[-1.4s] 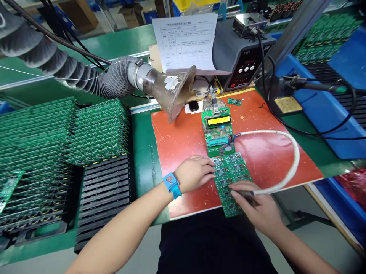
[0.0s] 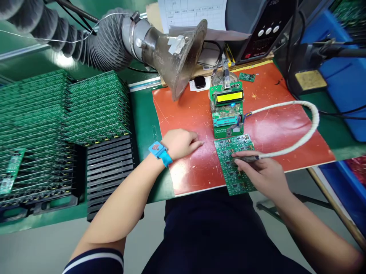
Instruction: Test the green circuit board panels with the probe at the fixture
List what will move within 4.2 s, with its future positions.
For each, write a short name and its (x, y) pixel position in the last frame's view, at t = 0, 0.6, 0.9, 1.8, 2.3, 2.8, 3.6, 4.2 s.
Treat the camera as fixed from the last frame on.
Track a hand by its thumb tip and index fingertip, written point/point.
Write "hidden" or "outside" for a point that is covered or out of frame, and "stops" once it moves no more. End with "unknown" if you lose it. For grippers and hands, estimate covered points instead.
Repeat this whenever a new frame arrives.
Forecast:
test probe with white cable: (250, 158) (244, 161) (244, 160) (245, 160) (245, 161) (245, 160) (246, 160) (247, 147)
right hand: (238, 160)/(234, 158) (234, 161)/(231, 158) (234, 161)/(231, 158) (234, 161)/(232, 158) (234, 162)/(232, 158) (234, 162)/(231, 157) (234, 161)/(232, 158) (234, 150)/(232, 148)

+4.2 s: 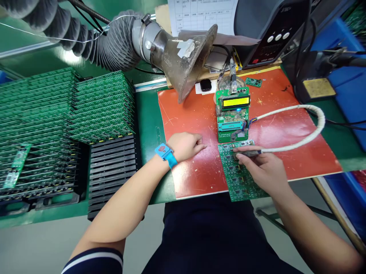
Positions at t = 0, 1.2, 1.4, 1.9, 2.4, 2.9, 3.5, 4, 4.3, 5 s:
test probe with white cable: (252, 153) (245, 153) (246, 153) (246, 152) (246, 153) (246, 153) (246, 153) (246, 152) (247, 152) (243, 140)
left hand: (205, 146)/(196, 148) (219, 145)/(211, 145) (216, 141)/(212, 138) (204, 135)/(203, 138) (217, 154)/(219, 148) (220, 164)/(219, 155) (220, 162)/(219, 154) stops
right hand: (239, 155)/(236, 153) (234, 155)/(233, 152) (234, 155)/(233, 151) (234, 154)/(233, 152) (234, 155)/(233, 152) (234, 155)/(233, 152) (234, 154)/(233, 151) (235, 154)/(234, 152) (236, 152)/(234, 151) (232, 143)/(231, 141)

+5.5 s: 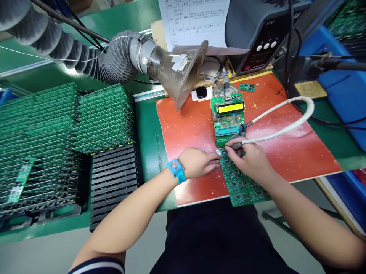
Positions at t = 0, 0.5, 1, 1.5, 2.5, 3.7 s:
test probe with white cable: (237, 145) (237, 145) (237, 145) (237, 145) (237, 145) (280, 169)
right hand: (228, 147)/(227, 146) (228, 147)/(227, 147) (228, 148)/(228, 146) (228, 148)/(228, 147) (228, 147)/(228, 147) (281, 190)/(287, 200)

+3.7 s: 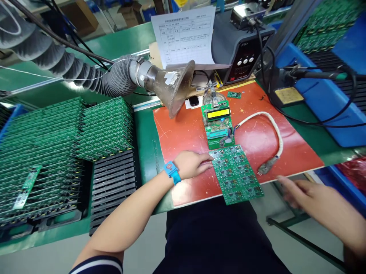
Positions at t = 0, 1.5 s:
green circuit board panel: (236, 174) (210, 190)
left hand: (212, 166)/(211, 159) (163, 172)/(182, 173)
right hand: (270, 186)/(276, 197) (207, 178)/(203, 185)

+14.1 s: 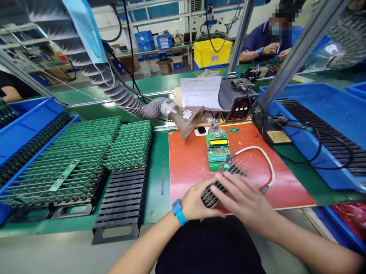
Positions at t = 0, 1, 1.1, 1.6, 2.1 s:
test probe with white cable: (264, 190) (264, 190) (264, 190) (264, 190) (267, 173)
stack of green circuit board panels: (222, 187) (240, 202) (241, 205) (234, 199) (235, 198)
left hand: (224, 216)/(219, 178) (240, 232)/(240, 231) (239, 232)/(249, 246) (218, 224)/(222, 224) (225, 218)/(218, 190)
right hand: (224, 201)/(212, 188) (246, 188)/(228, 173) (241, 187)/(223, 175) (259, 180)/(270, 174) (267, 169)/(270, 168)

